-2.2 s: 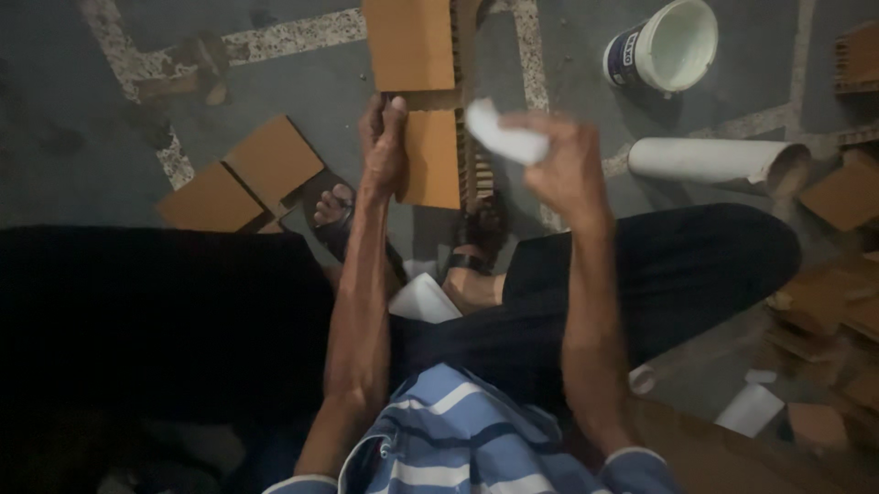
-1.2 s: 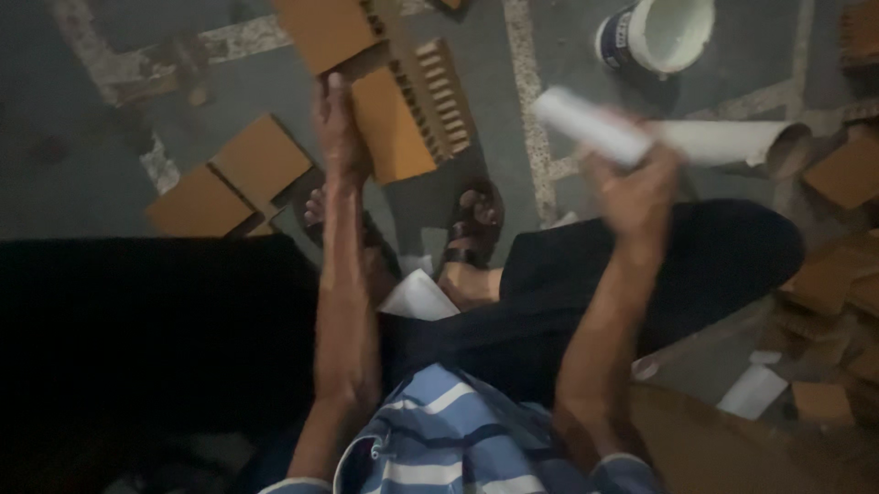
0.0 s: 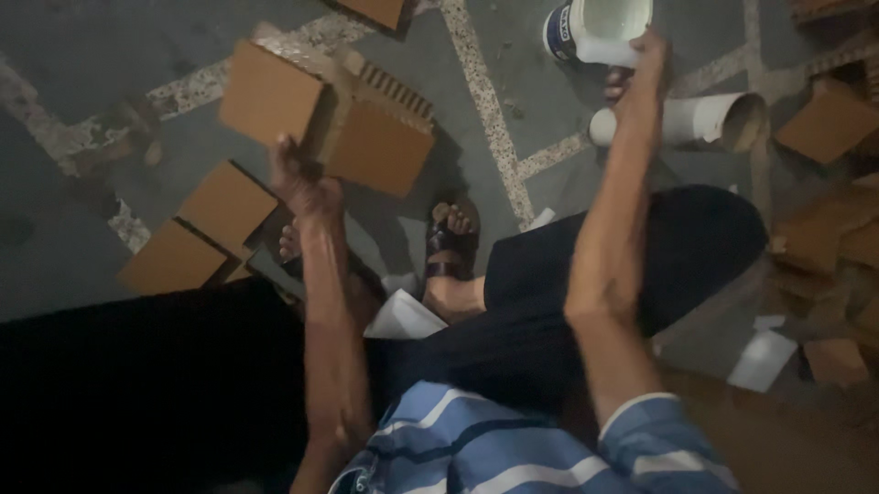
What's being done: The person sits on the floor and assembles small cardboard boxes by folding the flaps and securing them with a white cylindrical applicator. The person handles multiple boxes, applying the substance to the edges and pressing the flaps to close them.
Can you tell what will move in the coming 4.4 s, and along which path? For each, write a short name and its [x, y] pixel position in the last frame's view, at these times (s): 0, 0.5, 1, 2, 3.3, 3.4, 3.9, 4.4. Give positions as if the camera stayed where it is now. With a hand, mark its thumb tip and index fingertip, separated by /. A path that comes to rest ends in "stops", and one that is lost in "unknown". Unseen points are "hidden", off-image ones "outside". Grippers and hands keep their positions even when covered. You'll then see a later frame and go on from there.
brown three-panel honeycomb cardboard piece: [332, 113] [377, 94] [377, 93] [397, 92] [406, 173] [399, 166] [395, 169] [390, 170]
white foam glue applicator: [610, 51] [463, 85] [449, 127] [496, 134] [545, 75] [501, 91] [409, 129] [415, 116]
left hand: [279, 138]/[288, 121] [350, 133]/[359, 109] [356, 136]/[371, 119] [363, 134]/[377, 111] [349, 153]/[330, 138] [345, 152]/[319, 134] [347, 158]/[322, 135] [347, 156]/[328, 131]
right hand: [642, 35]/[629, 46] [461, 81]/[468, 76] [436, 135]/[463, 136] [476, 139]/[539, 126] [530, 78]/[549, 62] [489, 98]/[505, 80] [401, 131]/[413, 110] [413, 120]/[419, 103]

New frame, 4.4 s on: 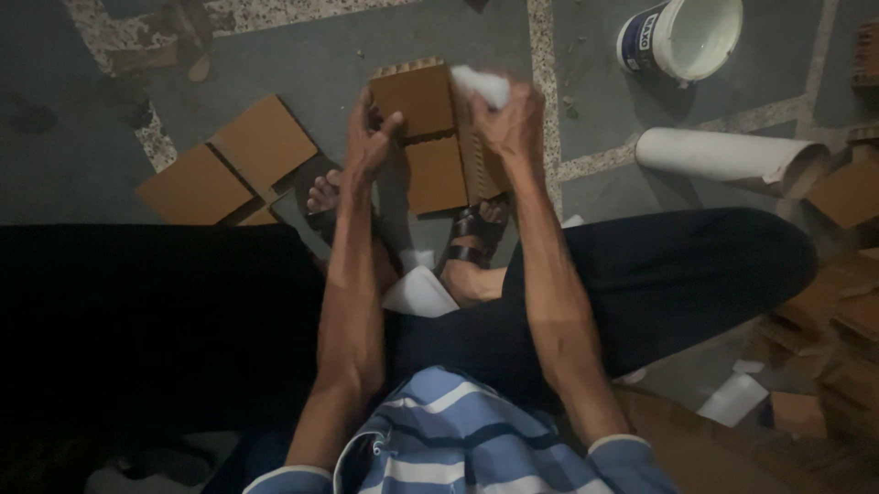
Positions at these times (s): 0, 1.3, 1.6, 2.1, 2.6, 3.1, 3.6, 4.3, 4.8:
brown three-panel honeycomb cardboard piece: [439, 137] [442, 134] [438, 132] [432, 89] [430, 74] [439, 69] [460, 83] [438, 88] [433, 86]
white foam glue applicator: [481, 86] [493, 113] [490, 125] [707, 55] [736, 20] [801, 41] [634, 51] [487, 104] [448, 106]
left hand: [401, 113]/[385, 82] [408, 111]/[386, 77] [403, 105]/[380, 74] [364, 95]/[355, 81] [360, 95]/[343, 83] [378, 98]/[357, 84] [394, 102]/[394, 103] [400, 132]/[368, 129] [408, 129]/[380, 127]
right hand: [479, 91]/[487, 74] [489, 120]/[500, 104] [489, 132]/[499, 116] [698, 61]/[711, 54] [749, 1]/[777, 14] [802, 8]/[770, 25] [664, 54]/[644, 49] [473, 103]/[492, 102] [438, 105]/[451, 91]

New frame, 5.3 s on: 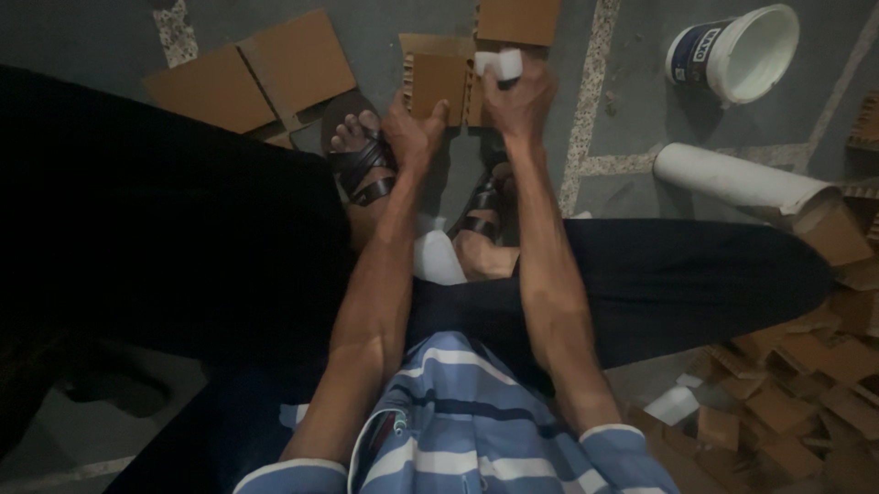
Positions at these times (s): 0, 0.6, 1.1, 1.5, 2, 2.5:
white foam glue applicator: [499, 63] [497, 110] [489, 112] [533, 60] outside outside
right hand: [490, 63]/[497, 65] [489, 109]/[501, 109] [481, 108]/[492, 106] [521, 60]/[535, 61] outside outside

